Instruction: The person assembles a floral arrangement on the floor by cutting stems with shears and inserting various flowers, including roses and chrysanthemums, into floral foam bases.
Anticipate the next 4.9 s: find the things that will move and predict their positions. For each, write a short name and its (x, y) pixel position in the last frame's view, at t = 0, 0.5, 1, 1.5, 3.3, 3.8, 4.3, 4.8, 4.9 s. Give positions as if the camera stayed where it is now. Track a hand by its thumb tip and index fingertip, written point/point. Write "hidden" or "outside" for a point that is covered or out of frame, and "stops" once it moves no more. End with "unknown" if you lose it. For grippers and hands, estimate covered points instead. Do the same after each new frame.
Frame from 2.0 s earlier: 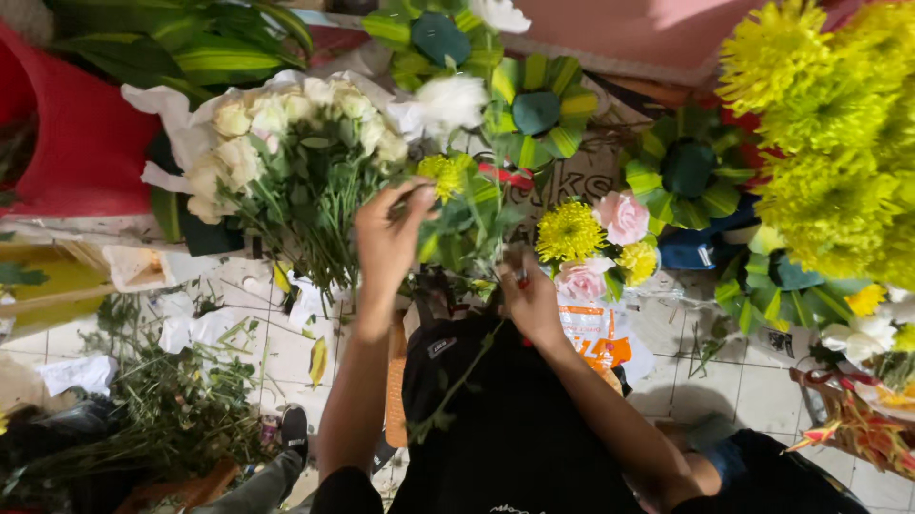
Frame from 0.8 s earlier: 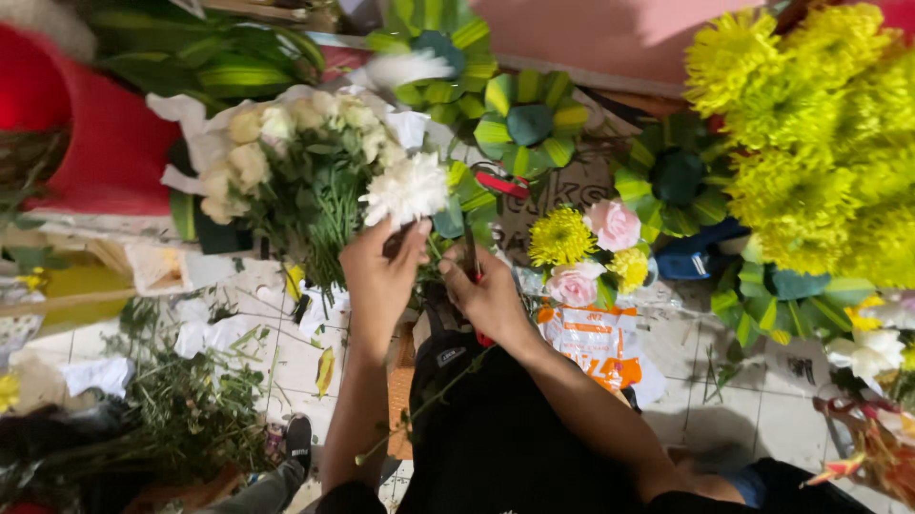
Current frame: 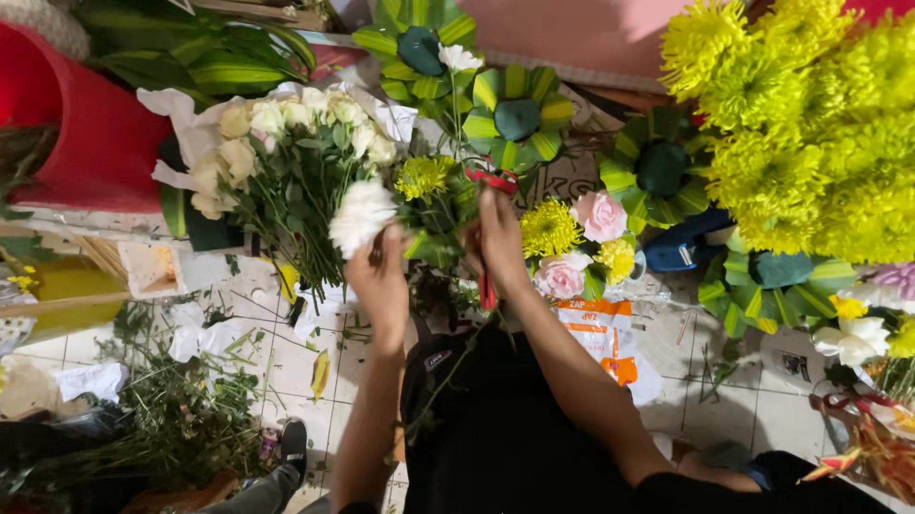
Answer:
red-handled shears: (486, 274) (460, 284) (440, 352) hidden hidden hidden (498, 293) (515, 290) (517, 289)
white chrysanthemum: (362, 217) (373, 112) (339, 287) (246, 499) (280, 342) (440, 281) (454, 255) stops
smaller white chrysanthemum: (459, 59) (401, 82) hidden hidden hidden (465, 256) (516, 215) (524, 217) (525, 219)
long leafy chrysanthemum stem: (457, 360) (392, 302) (390, 334) (375, 332) hidden hidden hidden hidden hidden
left hand: (396, 228)/(403, 229) (389, 156)/(382, 143) (352, 312)/(332, 291) (359, 445)/(354, 455) (368, 335)/(363, 321) (386, 274)/(384, 263) (440, 244)/(448, 236) stops
right hand: (484, 192)/(473, 196) (422, 230)/(418, 238) (405, 286)/(401, 302) (384, 359)/(398, 382) (490, 244)/(491, 220) (461, 270)/(464, 274) (485, 250)/(490, 248) (495, 253)/(498, 250) (495, 254)/(497, 250)

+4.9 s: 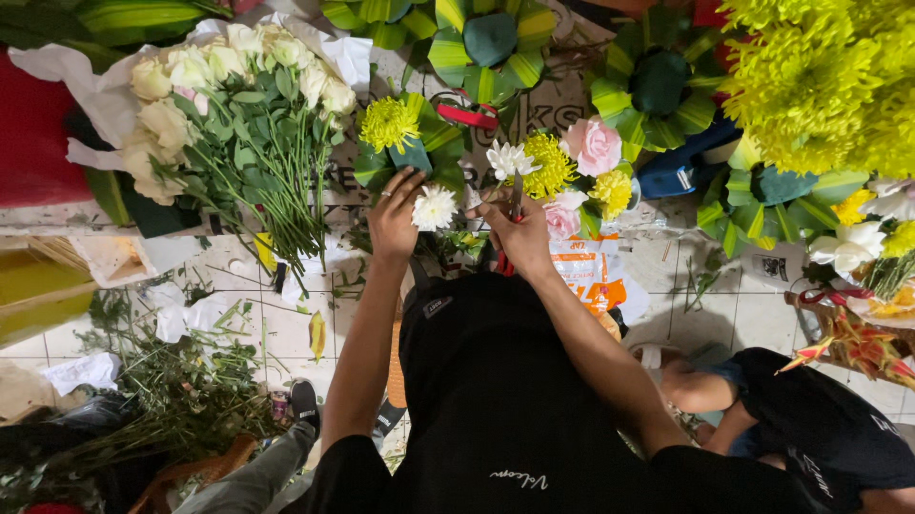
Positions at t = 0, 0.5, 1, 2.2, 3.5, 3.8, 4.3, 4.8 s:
red-handled shears: (509, 240) (510, 233) (507, 233) (477, 220) (472, 209) (461, 202) (445, 191) (430, 181)
smaller white chrysanthemum: (510, 160) (509, 156) (460, 181) (360, 177) (298, 229) (366, 152) stops
left hand: (422, 192)/(420, 184) (419, 187)/(425, 184) (403, 215)/(398, 183) (381, 179)/(362, 175) (335, 200)/(323, 201) (379, 164)/(366, 155) (388, 157)/(380, 155) (384, 171)/(379, 172)
right hand: (481, 204)/(483, 200) (482, 202)/(484, 198) (477, 220)/(473, 229) (449, 175)/(440, 184) (461, 183)/(455, 174) (425, 182)/(425, 165) (407, 181)/(410, 167) (409, 182)/(416, 172)

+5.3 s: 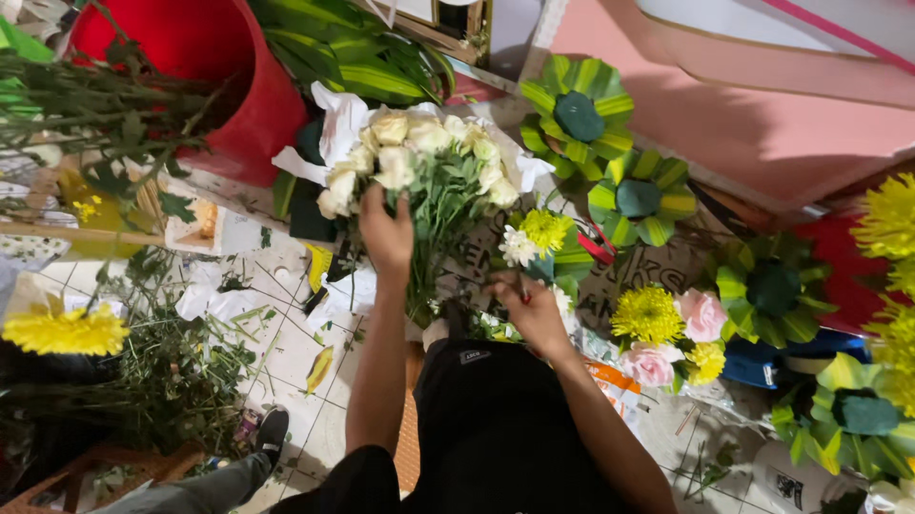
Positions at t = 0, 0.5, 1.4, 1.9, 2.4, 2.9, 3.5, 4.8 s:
red-handled shears: (523, 291) (477, 267) (467, 264) (545, 263) (539, 294) (568, 312) (622, 401) (689, 423)
peach rose: hidden hidden (380, 156) (477, 193) (505, 257) (517, 274) (544, 273) (677, 365)
left hand: (405, 198)/(385, 187) (402, 152)/(382, 154) (395, 178)/(390, 157) (469, 214)/(472, 198) (496, 281)/(493, 297) (509, 285)/(512, 284) (542, 303)/(544, 309) (664, 399)/(669, 392)
right hand: (499, 286)/(493, 277) (449, 267)/(447, 262) (451, 230)/(442, 226) (502, 243)/(512, 223) (530, 266)/(533, 271) (557, 284)/(554, 284) (584, 372)/(585, 380) (679, 389)/(686, 383)

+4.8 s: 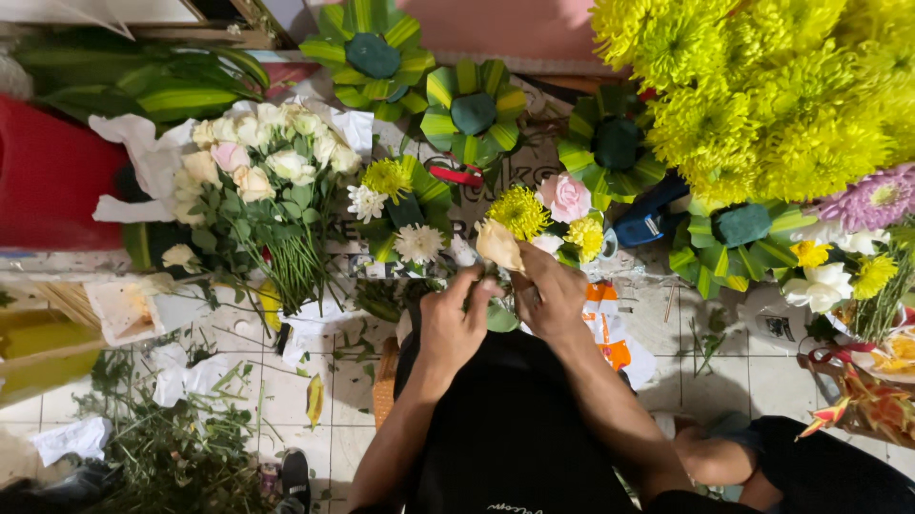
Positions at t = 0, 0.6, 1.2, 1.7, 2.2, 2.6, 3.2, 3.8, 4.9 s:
red-handled shears: (532, 296) hidden hidden hidden (445, 304) (452, 362) (452, 355) (471, 317) (445, 241)
peach rose: (497, 247) (464, 262) (457, 264) (437, 271) (363, 293) (369, 317) (408, 386) (408, 300) (370, 227)
left hand: (490, 281)/(496, 274) (458, 284)/(477, 295) (449, 281)/(456, 296) (451, 283)/(459, 302) (382, 300)/(378, 301) (399, 314)/(395, 321) (406, 391)/(387, 400) (437, 313)/(424, 307) (391, 230)/(372, 234)
right hand: (515, 269)/(515, 260) (486, 282)/(488, 263) (483, 309)/(488, 273) (461, 275)/(462, 261) (426, 297)/(420, 279) (431, 300)/(413, 329) (437, 362)/(461, 381) (441, 306)/(448, 318) (415, 228)/(417, 241)

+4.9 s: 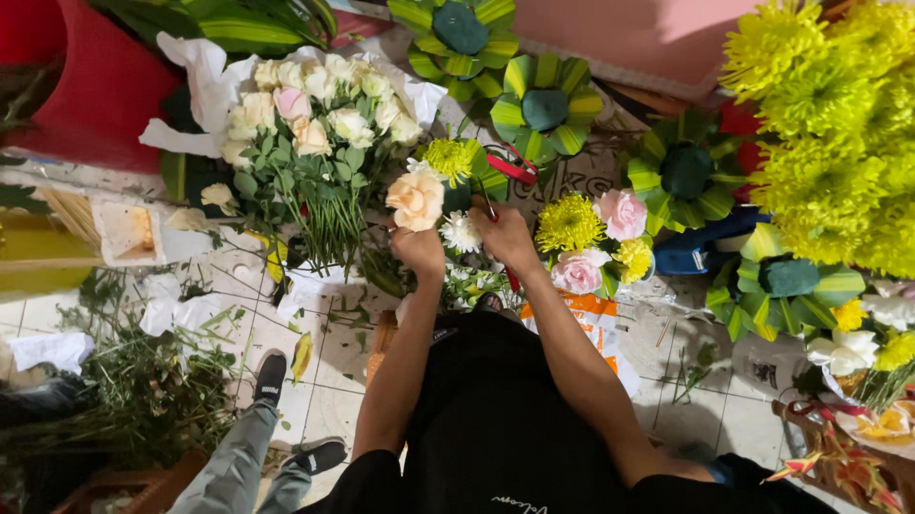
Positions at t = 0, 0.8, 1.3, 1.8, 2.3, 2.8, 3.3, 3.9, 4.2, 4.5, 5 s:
red-handled shears: (496, 231) (495, 248) (446, 259) (410, 203) (372, 145) (333, 84) (437, 136) (520, 264) (565, 317) (643, 371) (676, 421)
pink rose: (292, 103) (292, 103) (292, 103) (292, 103) (274, 85) (309, 2) (479, 29) (487, 236) (526, 285) (576, 302) (590, 357)
small cream rose: (217, 196) (217, 196) (217, 196) (238, 176) (224, 158) (233, 129) (231, 121) (231, 157) (241, 167) stops
left hand: (430, 206)/(411, 206) (441, 216)/(429, 206) (241, 223)/(225, 227) (261, 192)/(249, 195) (233, 173)/(238, 183) (253, 161)/(229, 147) (233, 147)/(236, 146) (293, 164)/(279, 180) (479, 284)/(473, 251) (550, 318)/(559, 313) (568, 372)/(578, 371)
right hand: (470, 212)/(468, 225) (465, 214)/(465, 222) (419, 222)/(407, 222) (267, 143)/(283, 149) (264, 103)/(280, 89) (297, 25)/(316, 14) (442, 55)/(473, 62) (459, 258)/(500, 225) (505, 301)/(554, 284) (597, 352)/(621, 313) (627, 411)/(641, 379)

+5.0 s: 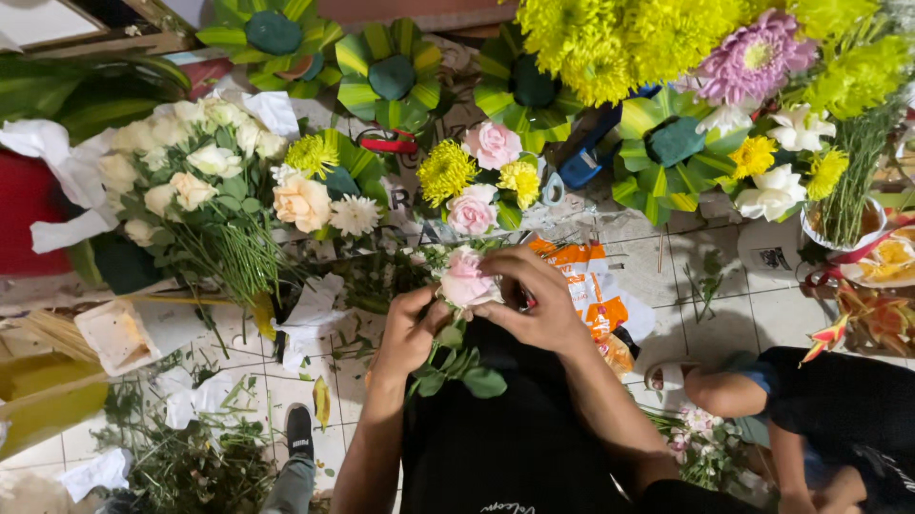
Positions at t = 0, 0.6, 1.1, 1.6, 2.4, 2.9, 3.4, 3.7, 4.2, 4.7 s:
red-handled shears: (523, 297) hidden hidden hidden hidden hidden (488, 261) (458, 276) (463, 262) hidden
pink rose: (465, 277) (458, 268) (401, 244) (364, 250) (390, 246) (407, 261) (383, 252) (388, 263) (383, 282) (389, 332)
left hand: (450, 298)/(464, 295) (450, 300)/(443, 324) (395, 275)/(396, 295) (361, 268)/(368, 284) (409, 287)/(407, 277) (397, 283)/(409, 296) (407, 285)/(415, 282) (401, 284)/(407, 263) (372, 317)/(357, 299) (383, 352)/(363, 349)
right hand: (473, 304)/(479, 270) (467, 290)/(470, 270) (416, 264)/(412, 247) (376, 234)/(347, 209) (411, 250)/(413, 237) (435, 273)/(423, 247) (436, 248)/(427, 224) (406, 267)/(382, 239) (419, 255)/(417, 243) (387, 307)/(391, 328)

